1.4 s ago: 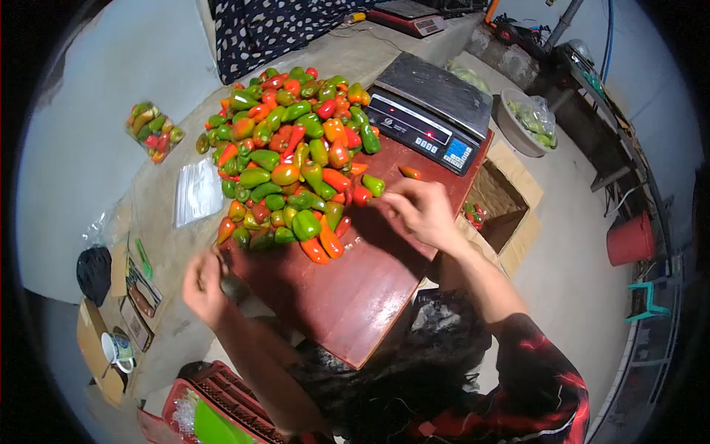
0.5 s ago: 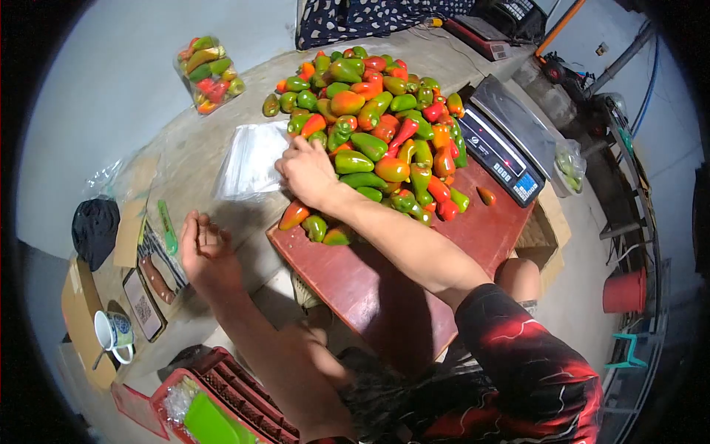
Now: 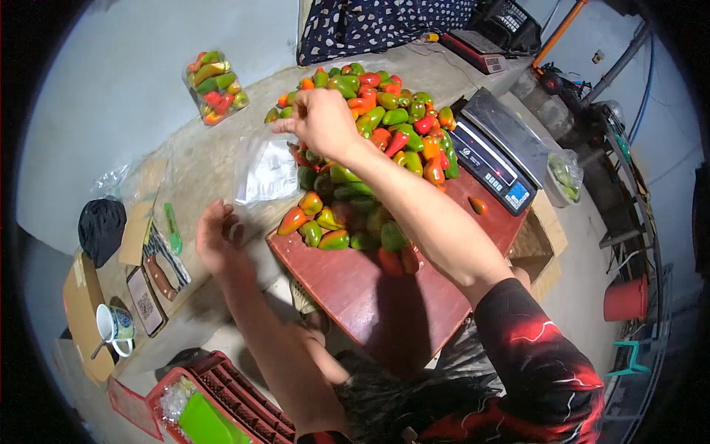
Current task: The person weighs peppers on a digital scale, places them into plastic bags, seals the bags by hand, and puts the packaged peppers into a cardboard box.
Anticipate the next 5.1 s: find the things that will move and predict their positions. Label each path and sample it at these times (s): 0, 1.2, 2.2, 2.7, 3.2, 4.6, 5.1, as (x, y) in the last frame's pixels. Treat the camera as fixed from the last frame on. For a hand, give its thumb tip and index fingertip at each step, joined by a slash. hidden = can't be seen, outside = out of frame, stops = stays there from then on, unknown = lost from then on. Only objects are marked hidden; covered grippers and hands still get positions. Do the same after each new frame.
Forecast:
clear plastic bag: (270, 166) (419, 166) (486, 165) (465, 201) (466, 227) (442, 253) (436, 256)
left hand: (212, 209)/(219, 204) (298, 166)/(301, 165) (241, 177)/(238, 165) (465, 242)/(477, 205) (486, 249)/(492, 223) (443, 215)/(433, 224) (431, 214)/(425, 223)
right hand: (281, 126)/(300, 123) (504, 157)/(500, 166) (530, 176)/(529, 187) (486, 254)/(478, 252) (491, 253)/(483, 254) (479, 203)/(479, 220) (476, 205)/(472, 219)

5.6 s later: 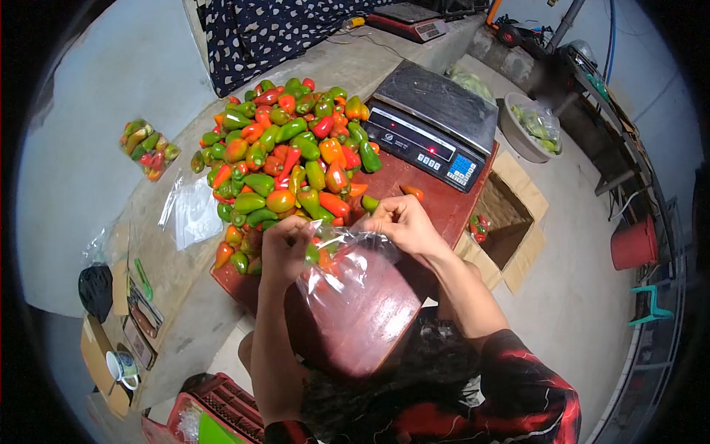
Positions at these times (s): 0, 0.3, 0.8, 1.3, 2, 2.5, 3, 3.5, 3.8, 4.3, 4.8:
clear plastic bag: (346, 269) (330, 266) (338, 245) (330, 248) (319, 242) (315, 236) (358, 294) (341, 304) (340, 295) (359, 276) (362, 272)
handful of green peppers: hidden hidden hidden hidden (253, 202) (253, 202) (253, 202) (251, 193) (251, 187) (257, 166) (438, 99)
left hand: (311, 224)/(308, 239) (299, 217)/(302, 238) (296, 208)/(284, 214) (322, 232)/(325, 235) (313, 234)/(313, 240) (312, 238)/(306, 224) (371, 315)/(384, 310) (365, 304)/(372, 288) (367, 300)/(381, 280) (367, 298)/(373, 292) (368, 298)/(373, 290)
right hand: (360, 228)/(368, 227) (362, 234)/(365, 228) (358, 237)/(372, 234) (350, 247)/(380, 235) (355, 217)/(378, 220) (348, 227)/(340, 209) (299, 208)/(284, 175) (260, 217)/(233, 201) (254, 213)/(233, 205) (275, 183)/(249, 141) (432, 111)/(444, 87)

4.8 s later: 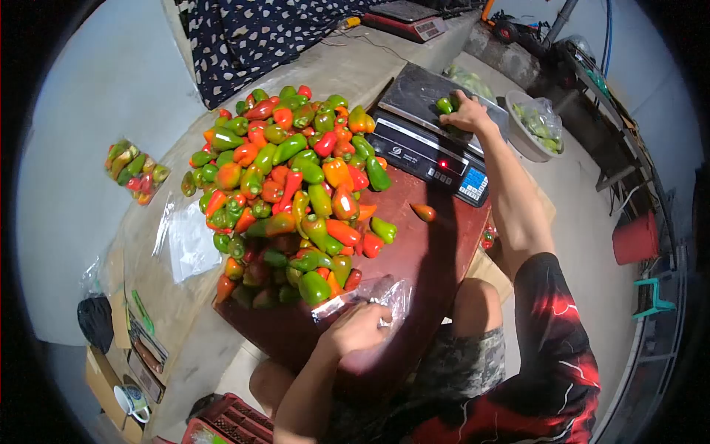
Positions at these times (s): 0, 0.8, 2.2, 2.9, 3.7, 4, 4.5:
long red pepper: (343, 232) (343, 232) (471, 133) stops
small dark red pepper: hidden hidden hidden hidden hidden (390, 175) (412, 99)
stubby red-orange pepper: hidden hidden (444, 229) (430, 219) (413, 216) stops
right hand: (442, 121)/(453, 94) (419, 223)/(410, 205) (479, 143)/(485, 115) (430, 228)/(421, 209) (373, 234)/(363, 213) (400, 187)/(403, 178) (421, 100)/(426, 94)

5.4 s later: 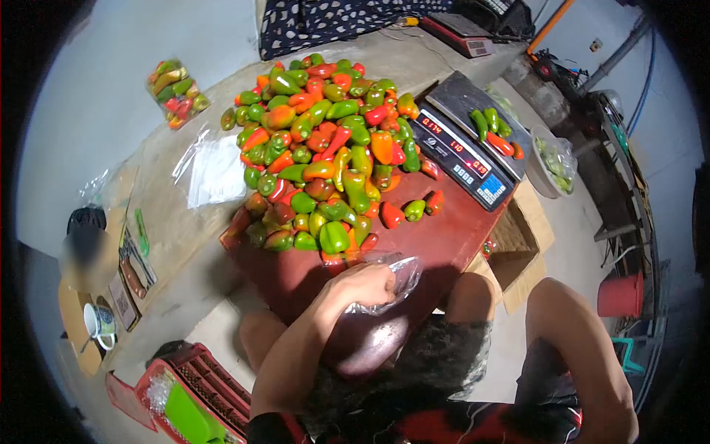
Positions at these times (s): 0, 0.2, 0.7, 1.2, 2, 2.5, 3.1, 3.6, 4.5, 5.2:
clear plastic bag: (390, 277) (392, 277) (392, 276) (393, 237) (388, 242) (390, 242) (387, 246) (387, 246) (425, 280) (456, 270)
handful of green peppers: (489, 123) (489, 123) (489, 123) (489, 123) (489, 123) (480, 112) (480, 107) (433, 212) (427, 256) (453, 288)
long red pepper: (500, 144) (500, 144) (500, 144) (500, 144) (500, 144) hidden hidden (436, 253) (481, 291) (471, 228)
small dark red pepper: (430, 169) (430, 169) (430, 169) (434, 171) (386, 246) (386, 247) (385, 248) (384, 252) hidden hidden
left hand: (388, 299)/(385, 294) (386, 296)/(384, 292) (384, 296)/(382, 293) (385, 263)/(393, 248) (394, 270)/(389, 220) (386, 264)/(385, 230) (385, 266)/(383, 228) (390, 272)/(383, 219) (423, 282)/(419, 239) (462, 271)/(462, 203)

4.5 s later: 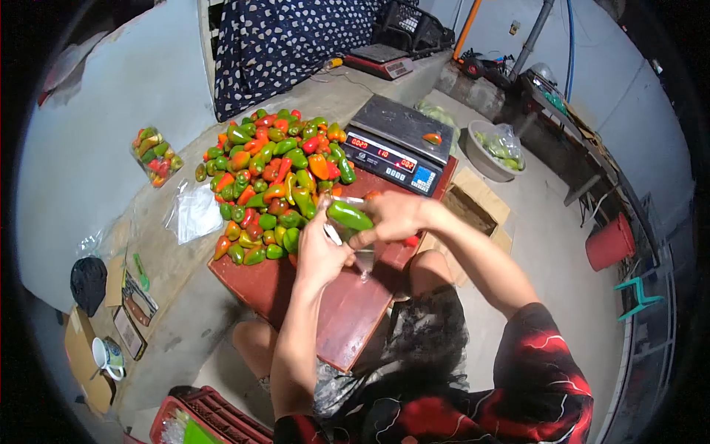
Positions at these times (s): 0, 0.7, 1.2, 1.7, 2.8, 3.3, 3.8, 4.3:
clear plastic bag: (357, 239) (379, 226) (382, 191) (377, 213) (381, 255) (369, 266) (360, 265) (363, 274)
handful of green peppers: (351, 218) (381, 241) (387, 228) (382, 242) (384, 281) (367, 294) (357, 290) (357, 291)
long red pepper: (408, 239) (392, 195) (384, 209) (377, 222) (377, 275) (364, 288) (359, 273) hidden
left hand: (355, 239)/(344, 209) (383, 224)/(368, 177) (382, 197)/(357, 152) (366, 230)/(360, 184) (363, 237)/(358, 182) (364, 258)/(358, 204) (370, 251)/(360, 199) (372, 260)/(365, 211)
right hand: (354, 248)/(355, 222) (352, 149)/(353, 193) (415, 131)/(414, 117) (434, 138)/(427, 127) (392, 227)/(392, 220) (393, 245)/(385, 239) (364, 278)/(366, 266) (365, 280)/(370, 276)

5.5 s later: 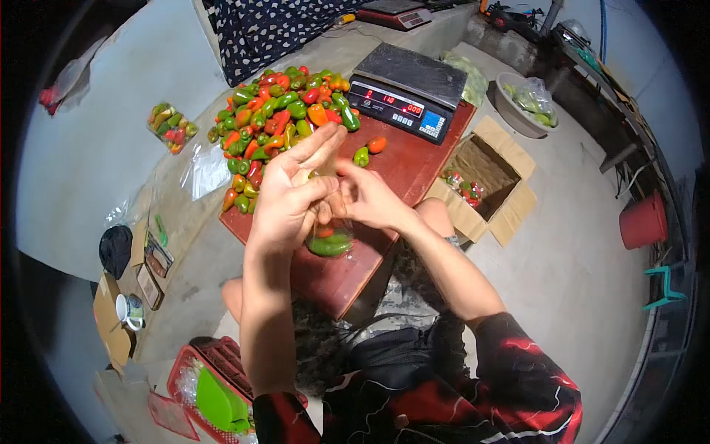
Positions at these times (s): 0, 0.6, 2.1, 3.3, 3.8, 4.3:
clear plastic bag: (330, 220) (316, 225) (351, 229) (394, 229) (390, 207) (380, 194)
handful of green peppers: (330, 243) (343, 243) (351, 231) (402, 222) (396, 189) (382, 183)
long red pepper: (325, 231) hidden hidden (392, 224) (388, 213) (380, 203)
left hand: (330, 183)/(330, 127) (327, 214)/(313, 197) (333, 225)/(332, 222) (365, 224)/(366, 223) (357, 214)/(360, 212) (362, 204)/(359, 202)
right hand: (327, 210)/(330, 179) (286, 222)/(291, 215) (373, 214)/(378, 224) (384, 253)/(374, 257) (384, 247)/(381, 266) (395, 245)/(391, 263)

